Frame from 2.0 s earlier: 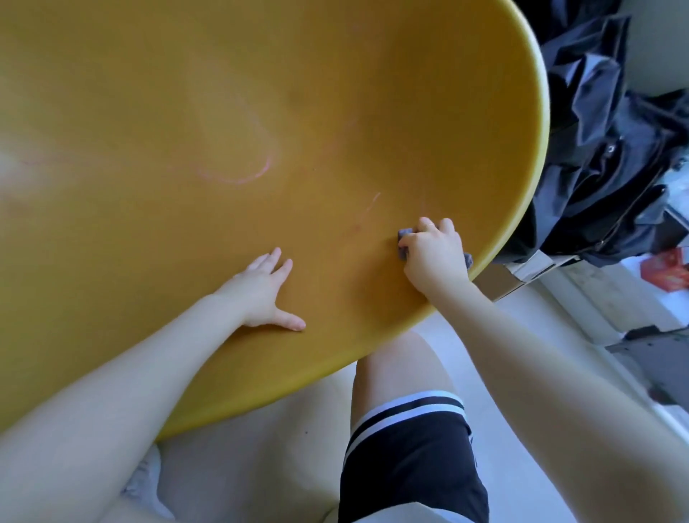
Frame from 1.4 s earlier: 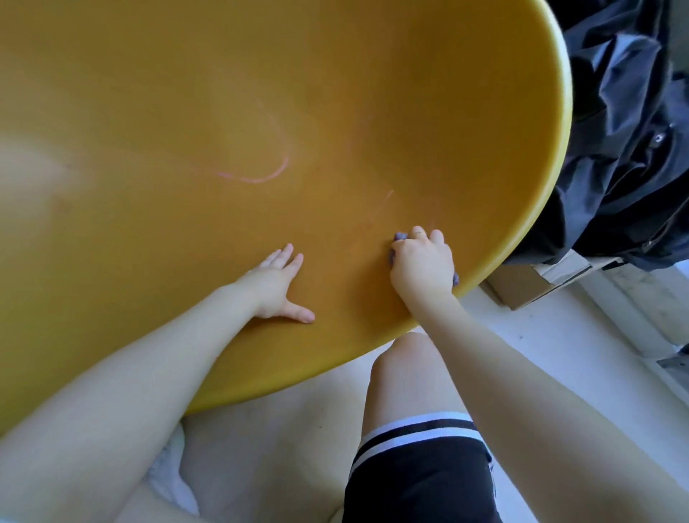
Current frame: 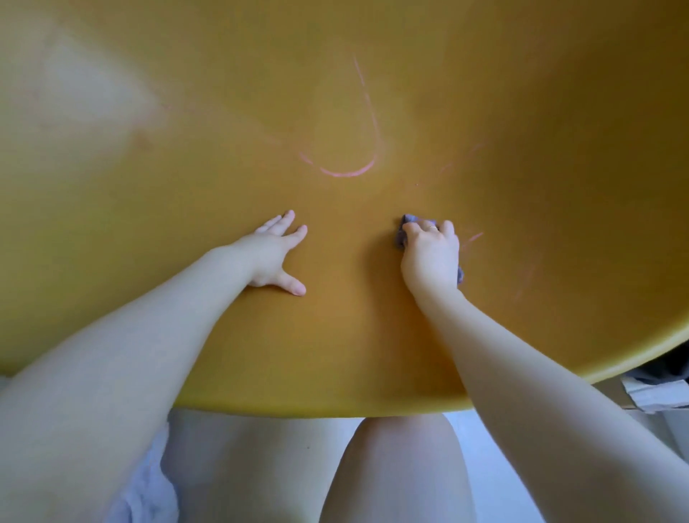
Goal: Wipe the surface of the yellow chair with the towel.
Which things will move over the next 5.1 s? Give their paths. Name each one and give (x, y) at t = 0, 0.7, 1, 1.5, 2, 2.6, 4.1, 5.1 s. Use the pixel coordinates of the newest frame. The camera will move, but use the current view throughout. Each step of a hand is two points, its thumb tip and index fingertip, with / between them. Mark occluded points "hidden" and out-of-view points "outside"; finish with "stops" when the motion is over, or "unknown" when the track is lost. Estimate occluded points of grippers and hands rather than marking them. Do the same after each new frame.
small gray-purple towel: (420, 239) (384, 212) (335, 246) (374, 205) (427, 174) (434, 221) (381, 211) (347, 271)
left hand: (305, 290)/(307, 221) (292, 265)/(305, 198) (294, 267)/(322, 188) (303, 263)/(325, 186) (312, 262)/(329, 186) (311, 263)/(328, 186) (307, 156)/(323, 160) (338, 239)/(341, 245)
right hand: (418, 239)/(409, 227) (381, 220)/(374, 214) (315, 245)/(310, 248) (365, 204)/(358, 198) (415, 172)/(409, 171) (425, 228)/(416, 220) (430, 196)/(434, 204) (354, 238)/(392, 232)

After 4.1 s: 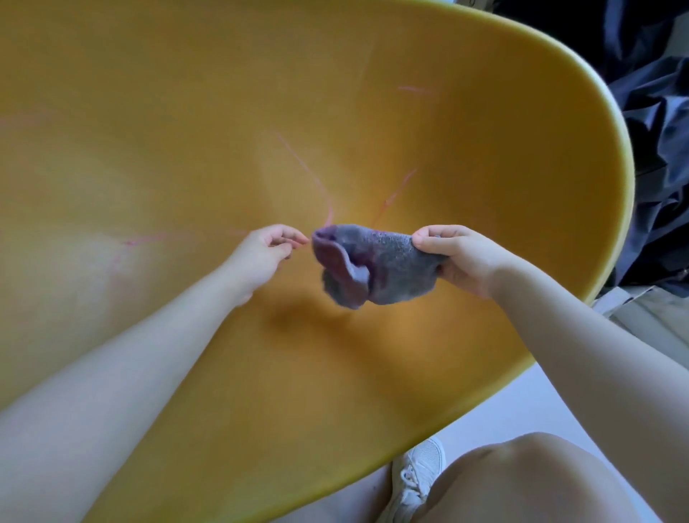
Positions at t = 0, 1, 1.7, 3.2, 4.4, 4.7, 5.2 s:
small gray-purple towel: (377, 265) (356, 318) (369, 288) (363, 221) (410, 228) (376, 311) (400, 289)
left hand: (290, 241)/(307, 240) (339, 296)/(344, 299) (347, 275)/(360, 276) (322, 314)/(324, 251) (324, 313)/(324, 249) (346, 308)/(326, 245) (365, 324)/(355, 255)
right hand: (408, 239)/(418, 247) (350, 289)/(374, 269) (385, 264)/(392, 262) (369, 219)/(368, 217) (409, 225)/(413, 227) (367, 308)/(367, 310) (395, 289)/(397, 292)

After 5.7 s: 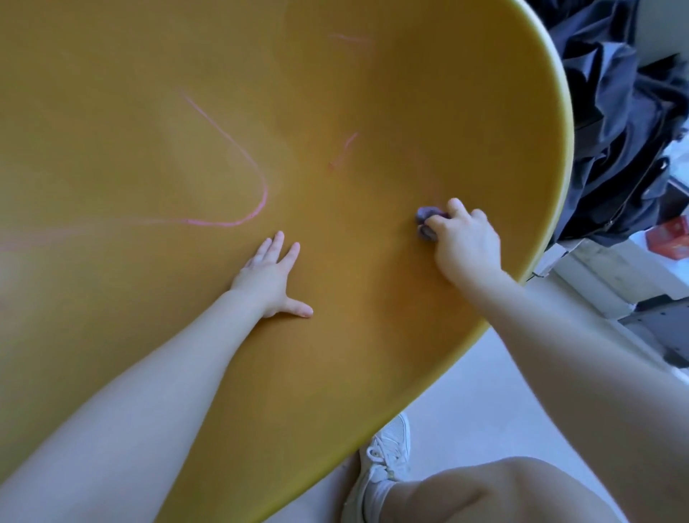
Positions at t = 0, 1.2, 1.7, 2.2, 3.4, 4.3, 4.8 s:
small gray-purple towel: (431, 222) (449, 203) (384, 230) (412, 156) (410, 144) (387, 148) (465, 63)
left hand: (312, 312)/(296, 238) (348, 293)/(331, 239) (352, 279)/(313, 198) (340, 249)/(316, 194) (311, 248)/(300, 160) (319, 201)/(297, 113) (319, 199)/(295, 113)
right hand: (432, 220)/(436, 225) (459, 212)/(459, 214) (393, 237)/(391, 235) (422, 160)/(420, 171) (427, 152)/(422, 154) (399, 156)/(394, 153) (482, 54)/(475, 63)

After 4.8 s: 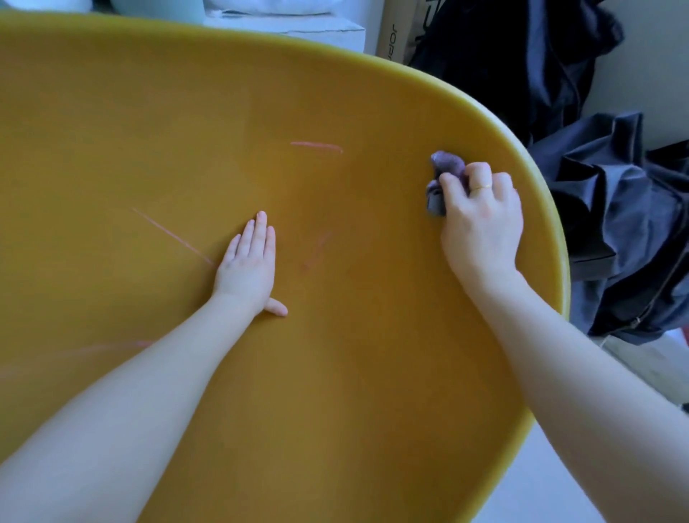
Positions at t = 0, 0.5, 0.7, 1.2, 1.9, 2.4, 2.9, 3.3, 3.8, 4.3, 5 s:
small gray-purple towel: (445, 182) (420, 195) (477, 165) (393, 222) (324, 244) (287, 278) (301, 237) (301, 219) (269, 280) (290, 191) (270, 131)
left hand: (291, 311)/(266, 220) (288, 307)/(272, 222) (288, 306)/(273, 222) (289, 306)/(273, 222) (290, 311)/(275, 223) (281, 308)/(273, 224) (262, 311)/(239, 209) (260, 310)/(239, 208) (258, 302)/(238, 206) (264, 300)/(236, 202) (213, 230)/(191, 125)
right hand: (463, 176)/(457, 181) (434, 212)/(424, 191) (491, 184)/(485, 165) (407, 229)/(405, 226) (336, 254)/(332, 243) (295, 298)/(290, 281) (314, 252)/(305, 242) (311, 222)/(309, 223) (274, 285)/(279, 282) (295, 207)/(293, 198) (272, 156)/(271, 129)

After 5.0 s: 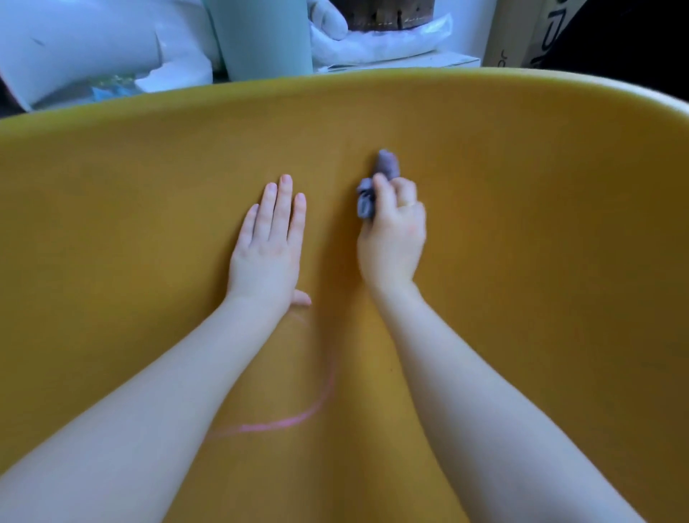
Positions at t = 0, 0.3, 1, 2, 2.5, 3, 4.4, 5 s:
small gray-purple towel: (377, 184) (391, 168) (375, 113) (262, 199) (348, 350) (377, 299) (278, 432) (279, 368)
left hand: (311, 296)/(296, 186) (313, 297)/(300, 188) (287, 254)/(257, 148) (256, 248)/(221, 143) (282, 464)/(226, 340) (284, 466)/(233, 343) (254, 485)/(193, 386) (254, 485)/(196, 386)
right hand: (378, 212)/(379, 182) (401, 176)/(397, 170) (383, 128)/(374, 114) (269, 204)/(264, 209) (351, 354)/(336, 349) (388, 302)/(386, 295) (286, 432)/(276, 427) (281, 373)/(272, 363)

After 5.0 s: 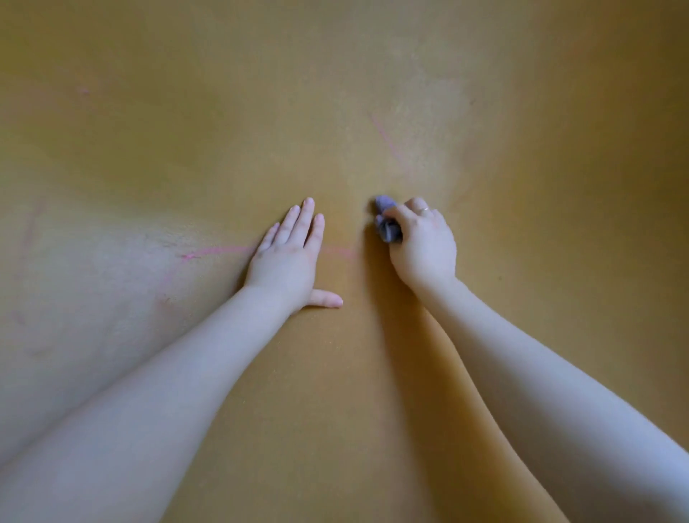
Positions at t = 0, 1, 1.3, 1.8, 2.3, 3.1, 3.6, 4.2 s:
small gray-purple towel: (388, 219) (403, 182) (407, 151) (460, 98) (378, 128) (434, 47) (379, 83) (335, 70)
left hand: (346, 297)/(320, 205) (345, 275)/(320, 156) (329, 262)/(319, 134) (329, 258)/(319, 133) (331, 247)/(319, 124) (308, 192)/(303, 75) (302, 157)/(305, 39) (280, 163)/(279, 27)
right hand: (389, 222)/(382, 214) (416, 190)/(401, 175) (411, 157)/(410, 148) (471, 106)/(465, 83) (388, 128)/(380, 103) (442, 57)/(435, 35) (385, 84)/(377, 70) (337, 68)/(332, 63)

